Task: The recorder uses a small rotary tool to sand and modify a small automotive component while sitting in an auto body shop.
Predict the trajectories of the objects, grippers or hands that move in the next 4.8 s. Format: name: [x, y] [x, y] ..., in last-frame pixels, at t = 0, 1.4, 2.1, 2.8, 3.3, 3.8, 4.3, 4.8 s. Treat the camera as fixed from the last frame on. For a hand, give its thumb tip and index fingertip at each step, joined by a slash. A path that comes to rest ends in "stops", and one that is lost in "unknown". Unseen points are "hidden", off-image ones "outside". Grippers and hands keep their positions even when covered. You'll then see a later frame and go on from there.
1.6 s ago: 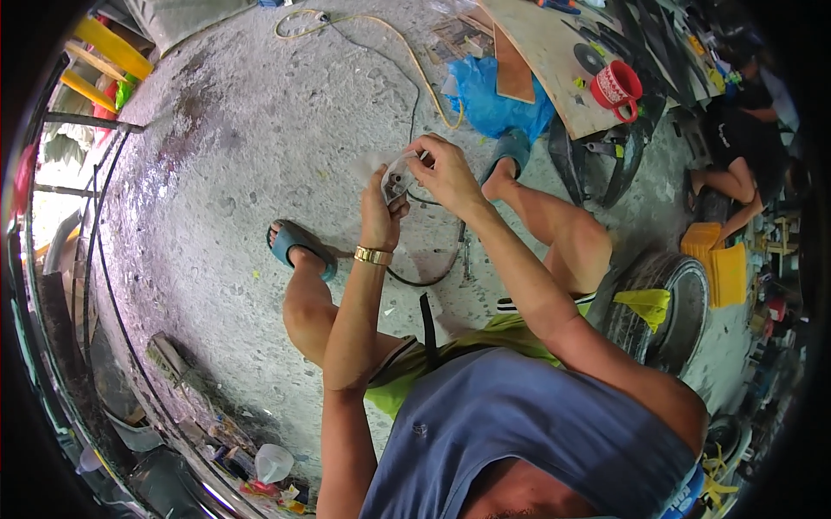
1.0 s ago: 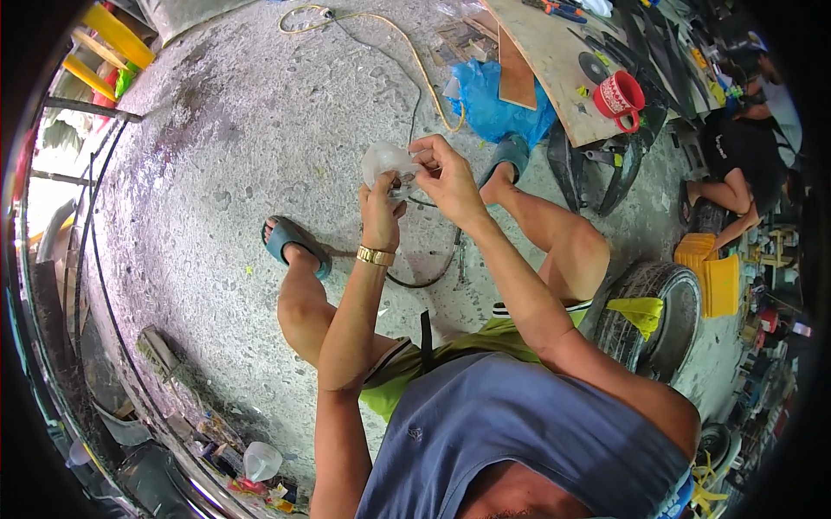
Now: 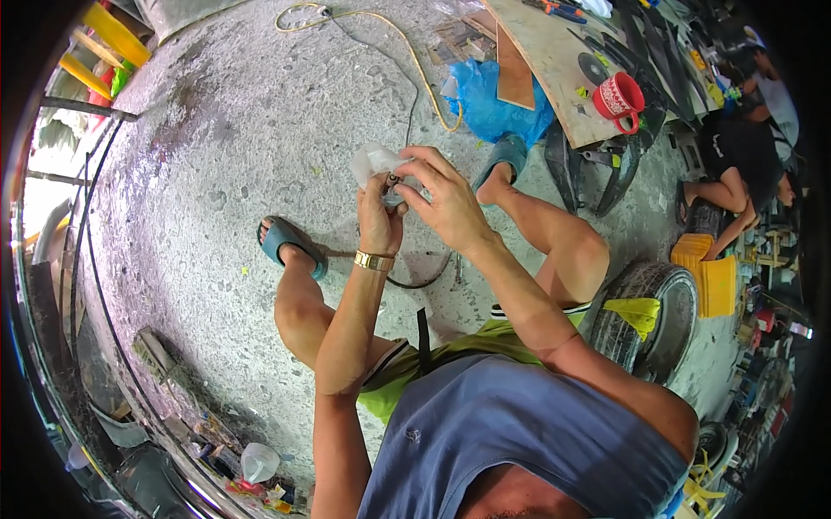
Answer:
small clear plastic bag: [382, 167] [392, 167] [359, 209] [358, 215] [358, 192] [371, 191] [361, 200] [372, 211]
left hand: [381, 174]/[386, 172] [391, 173]/[403, 171] [349, 207]/[357, 208] [358, 214]/[363, 217] [352, 189]/[371, 192] [351, 194]/[375, 191] [328, 202]/[356, 195] [337, 211]/[364, 205]
right hand: [403, 189]/[403, 172] [405, 182]/[405, 175] [454, 188]/[453, 185] [419, 173]/[420, 175] [384, 199]/[378, 190] [417, 181]/[384, 181] [429, 189]/[426, 187] [437, 220]/[442, 224]

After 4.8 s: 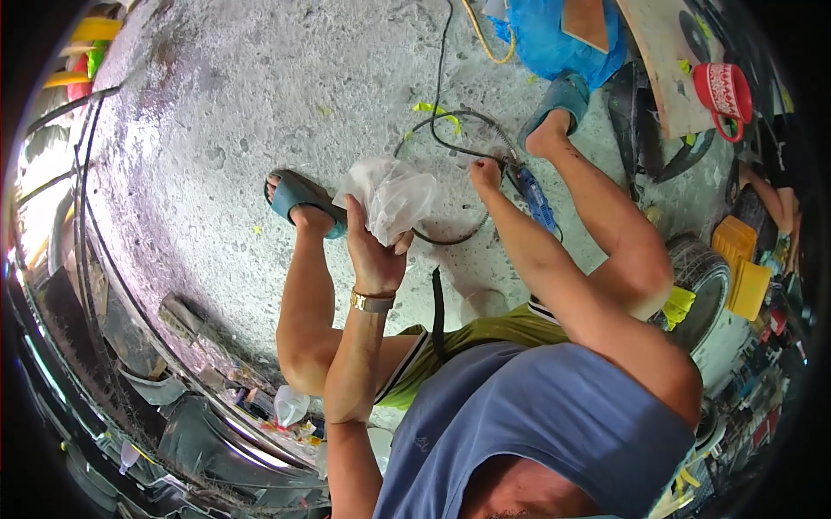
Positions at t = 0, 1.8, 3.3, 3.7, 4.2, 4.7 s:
black rotary tool handpiece on flexible shaft: [493, 186] [493, 186] [412, 166] [416, 187] [427, 208] [432, 211]
left hand: [343, 199]/[378, 185] [404, 200]/[409, 187] [413, 196]/[420, 196] [408, 213]/[413, 218] [417, 233]/[421, 236] [421, 236]/[424, 240]
right hand: [470, 162]/[476, 166] [528, 168]/[528, 161] [425, 207]/[427, 191] [475, 216]/[462, 196] [474, 182]/[470, 178] [455, 192]/[455, 189]

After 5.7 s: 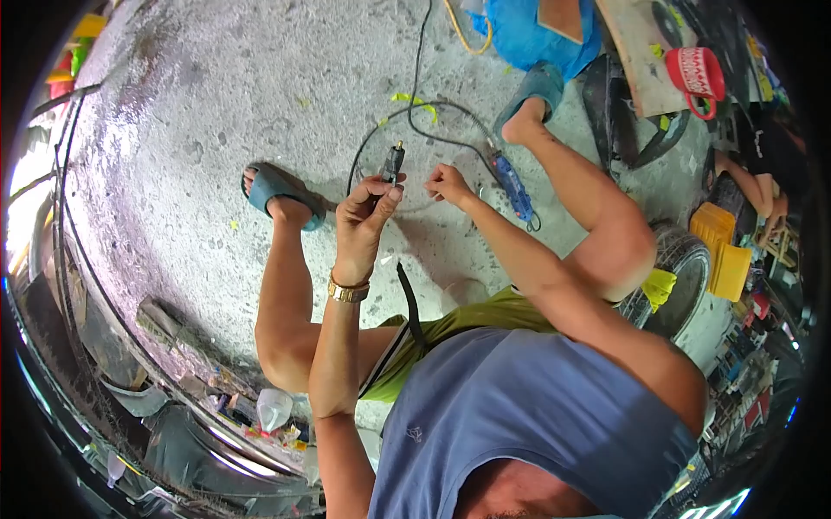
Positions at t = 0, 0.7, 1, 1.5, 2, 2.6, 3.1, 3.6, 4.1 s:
black rotary tool handpiece on flexible shaft: [392, 165] [358, 84] [380, 89] [366, 81] [364, 87] [343, 86] [360, 82] [359, 83] [392, 122]
small dark collet nut: hidden hidden hidden [425, 103] [417, 112] [379, 98] [411, 105] [411, 108] [472, 85]
thin metal locking pin: hidden hidden hidden hidden [345, 86] [318, 92] [337, 83] [335, 85] [372, 108]
left hand: [397, 196]/[396, 191] [375, 119]/[380, 113] [406, 122]/[403, 123] [414, 120]/[401, 100] [413, 117]/[407, 102] [368, 103]/[370, 95] [401, 113]/[399, 106] [408, 117]/[397, 112] [409, 140]/[399, 117]
right hand: [432, 183]/[433, 181] [421, 112]/[406, 117] [400, 100]/[402, 100] [444, 80]/[436, 88] [439, 83]/[430, 88] [443, 88]/[440, 94] [435, 96]/[425, 101] [435, 101]/[425, 103] [493, 79]/[485, 79]

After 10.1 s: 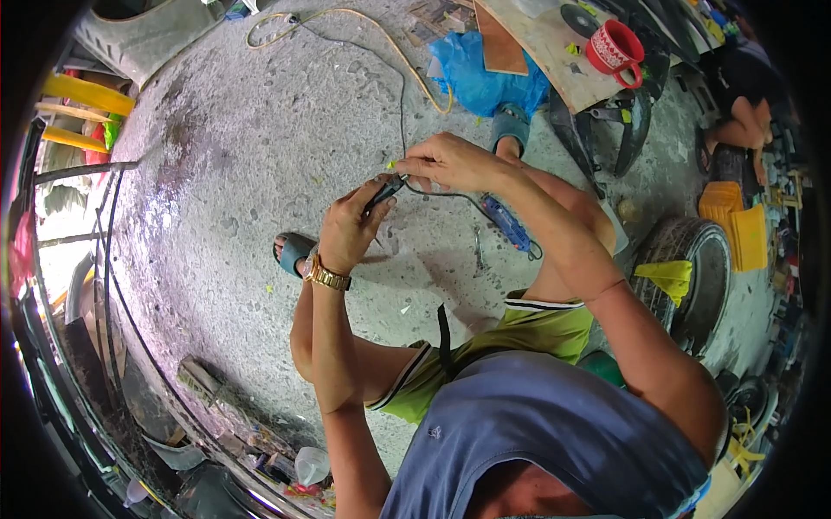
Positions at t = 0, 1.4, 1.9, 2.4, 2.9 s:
black rotary tool handpiece on flexible shaft: [388, 189] [366, 185] [362, 193] [337, 197] [330, 186]
small metal wrench: [478, 249] [478, 249] [429, 217] [363, 177] [351, 176]
small dark collet nut: [403, 178] [375, 172] [362, 178] [334, 177] hidden
thin rotary tool bit: hidden hidden [363, 165] [331, 161] hidden
thin metal locking pin: hidden hidden [345, 195] [317, 195] hidden
left hand: [392, 202]/[387, 182] [378, 191]/[370, 161] [367, 196]/[364, 182] [333, 187]/[347, 187] [338, 188]/[333, 168]
right hand: [404, 175]/[419, 182] [468, 221]/[480, 229] [477, 251]/[481, 250] [401, 182]/[389, 170] [388, 190]/[373, 173]

